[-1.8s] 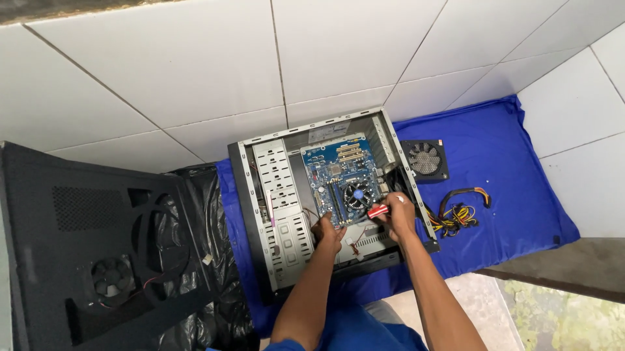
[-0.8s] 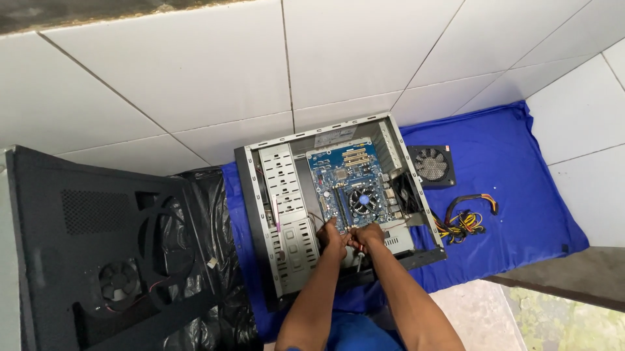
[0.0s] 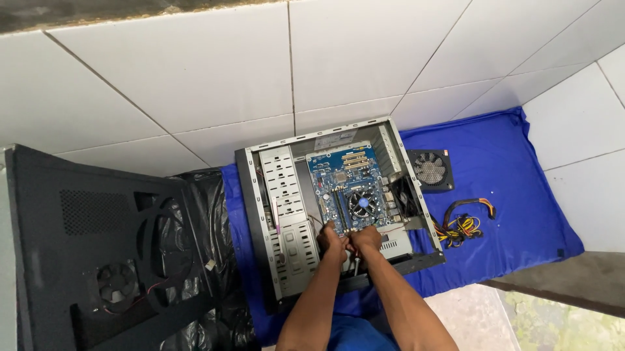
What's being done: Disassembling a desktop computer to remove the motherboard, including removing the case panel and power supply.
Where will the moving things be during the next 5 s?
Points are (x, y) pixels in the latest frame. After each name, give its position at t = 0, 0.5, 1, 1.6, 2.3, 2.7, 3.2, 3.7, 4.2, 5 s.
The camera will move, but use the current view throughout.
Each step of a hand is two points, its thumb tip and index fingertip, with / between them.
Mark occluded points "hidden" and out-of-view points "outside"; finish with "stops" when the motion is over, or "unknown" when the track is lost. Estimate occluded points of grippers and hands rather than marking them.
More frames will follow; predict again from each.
red and white handled screwdriver: (355, 254) (360, 249) (381, 219) (367, 229) (382, 229) (396, 222) (397, 219) (402, 228) (410, 236) (492, 221)
left hand: (332, 220)/(335, 229) (330, 222)/(330, 228) (325, 228)/(324, 227) (326, 229)/(327, 228) (341, 232)/(343, 229) (356, 224)/(356, 226) (355, 230)/(355, 229) (363, 236)/(359, 230) (392, 235)/(388, 224) (385, 241)/(384, 228)
right hand: (352, 234)/(358, 238) (358, 234)/(358, 237) (381, 205)/(389, 217) (370, 219)/(374, 224) (391, 218)/(393, 223) (408, 219)/(407, 220) (410, 217)/(408, 219) (423, 217)/(416, 216) (407, 244)/(403, 232) (481, 213)/(482, 213)

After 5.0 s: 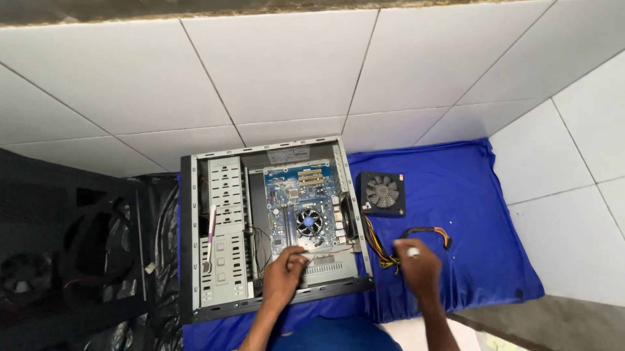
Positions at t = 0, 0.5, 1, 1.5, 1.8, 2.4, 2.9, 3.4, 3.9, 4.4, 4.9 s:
red and white handled screwdriver: (409, 253) (449, 257) (460, 243) (332, 196) (283, 161) (276, 161) (274, 161) (278, 162) (276, 159) (263, 163) (268, 156)
left hand: (301, 264)/(303, 251) (289, 269)/(293, 257) (290, 270)/(294, 260) (279, 267)/(281, 256) (269, 269)/(270, 263) (268, 269)/(269, 264) (270, 269)/(271, 266) (274, 274)/(274, 275) (274, 266)/(279, 263) (253, 171)/(260, 164) (277, 161)/(279, 161)
right hand: (399, 245)/(402, 246) (439, 248)/(440, 248) (458, 227)/(459, 227) (332, 181)/(335, 183) (283, 170)/(282, 155) (277, 165)/(277, 153) (274, 166)/(275, 154) (277, 167)/(281, 155) (272, 153)/(288, 162) (265, 162)/(266, 159) (273, 160)/(271, 148)

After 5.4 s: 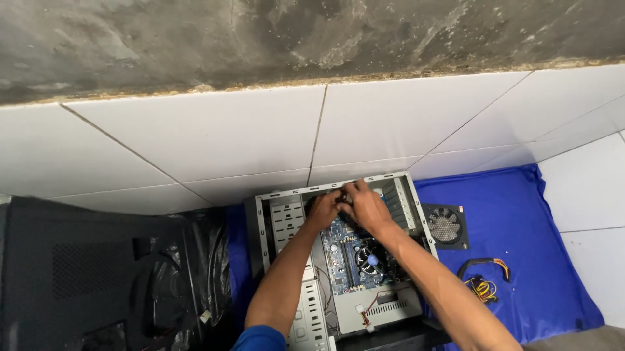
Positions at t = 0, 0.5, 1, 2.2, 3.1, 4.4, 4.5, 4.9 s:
red and white handled screwdriver: (342, 199) (341, 200) (341, 201) (344, 196) (350, 199) (418, 294) (405, 302) (396, 298)
left hand: (342, 203)/(344, 201) (339, 207)/(339, 208) (338, 203)/(338, 206) (338, 202)/(343, 195) (294, 275)/(294, 253) (340, 209)/(343, 199) (339, 208)/(343, 198) (339, 203)/(342, 197)
right hand: (346, 205)/(346, 195) (346, 203)/(345, 199) (342, 204)/(339, 194) (343, 203)/(347, 192) (348, 202)/(345, 201) (417, 302)/(428, 290) (404, 309)/(414, 299) (397, 309)/(399, 300)

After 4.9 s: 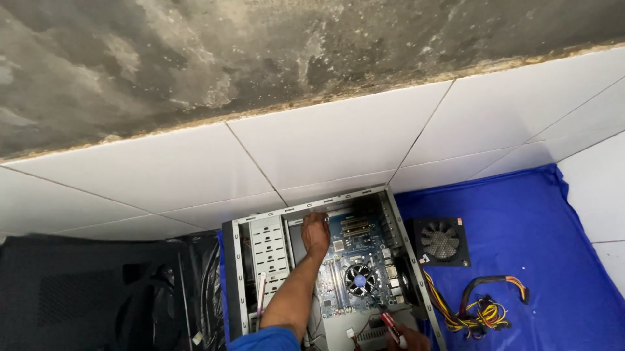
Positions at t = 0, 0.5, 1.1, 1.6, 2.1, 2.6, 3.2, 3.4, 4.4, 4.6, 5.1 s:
red and white handled screwdriver: (390, 324) (389, 324) (390, 326) (387, 327) (381, 329) (375, 265) (337, 225) (337, 223) (334, 223) (334, 222) (327, 222)
left hand: (324, 225)/(327, 218) (325, 224)/(326, 219) (329, 220)/(323, 217) (326, 215)/(325, 218) (327, 220)/(319, 222) (322, 265)/(309, 247) (329, 277)/(322, 260) (327, 277)/(321, 258) (327, 274)/(321, 256) (328, 275)/(320, 255) (325, 239)/(319, 225)
right hand: (391, 336)/(392, 326) (387, 331)/(396, 325) (386, 333)/(395, 326) (383, 335)/(392, 327) (379, 340)/(386, 330) (375, 276)/(378, 263) (338, 225)/(335, 213) (339, 226)/(335, 214) (338, 226)/(333, 213) (337, 224)/(332, 212) (328, 229)/(323, 229)

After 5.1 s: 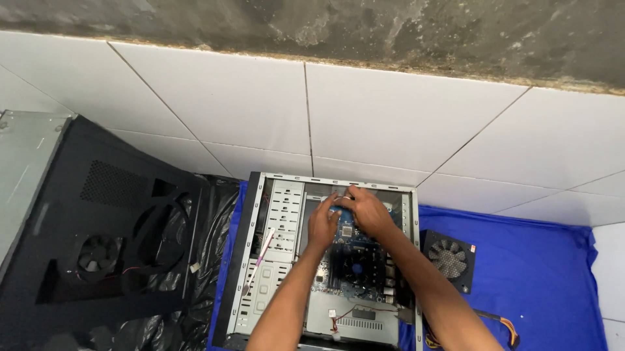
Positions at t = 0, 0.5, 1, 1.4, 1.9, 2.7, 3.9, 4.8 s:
red and white handled screwdriver: (347, 198) (346, 201) (344, 200) (344, 201) (347, 204) (348, 205) (357, 212) (405, 316)
blue motherboard with CPU fan: (355, 250) (355, 250) (355, 250) (355, 250) (355, 250) (355, 250) (350, 264) (350, 262)
left hand: (339, 213)/(338, 199) (349, 209)/(349, 195) (348, 212)/(350, 197) (347, 210)/(348, 200) (350, 209)/(351, 199) (346, 213)/(348, 198) (333, 215)/(333, 210) (326, 222)/(334, 214)
right hand: (345, 204)/(340, 203) (345, 201)/(348, 198) (346, 204)/(348, 198) (347, 205)/(345, 197) (348, 205)/(345, 199) (347, 204)/(350, 200) (360, 216)/(366, 208) (417, 344)/(413, 321)

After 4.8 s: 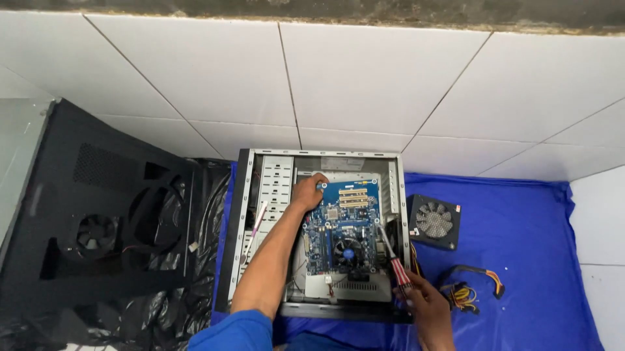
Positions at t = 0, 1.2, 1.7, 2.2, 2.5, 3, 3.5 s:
red and white handled screwdriver: (397, 268) (365, 212) (348, 207) (381, 220) (398, 257) (396, 274) (412, 279)
blue motherboard with CPU fan: (344, 228) (339, 229) (336, 229) (338, 232) (340, 232) (345, 227) (330, 216)
left hand: (319, 192)/(326, 184) (315, 195)/(320, 184) (314, 195)/(319, 184) (311, 200)/(303, 180) (301, 201)/(300, 188) (311, 187)/(313, 190) (284, 175)/(293, 179)
right hand: (409, 291)/(405, 272) (377, 220)/(368, 207) (362, 212)/(353, 203) (392, 227)/(386, 217) (401, 261)/(391, 247) (392, 284)/(389, 266) (408, 285)/(405, 271)

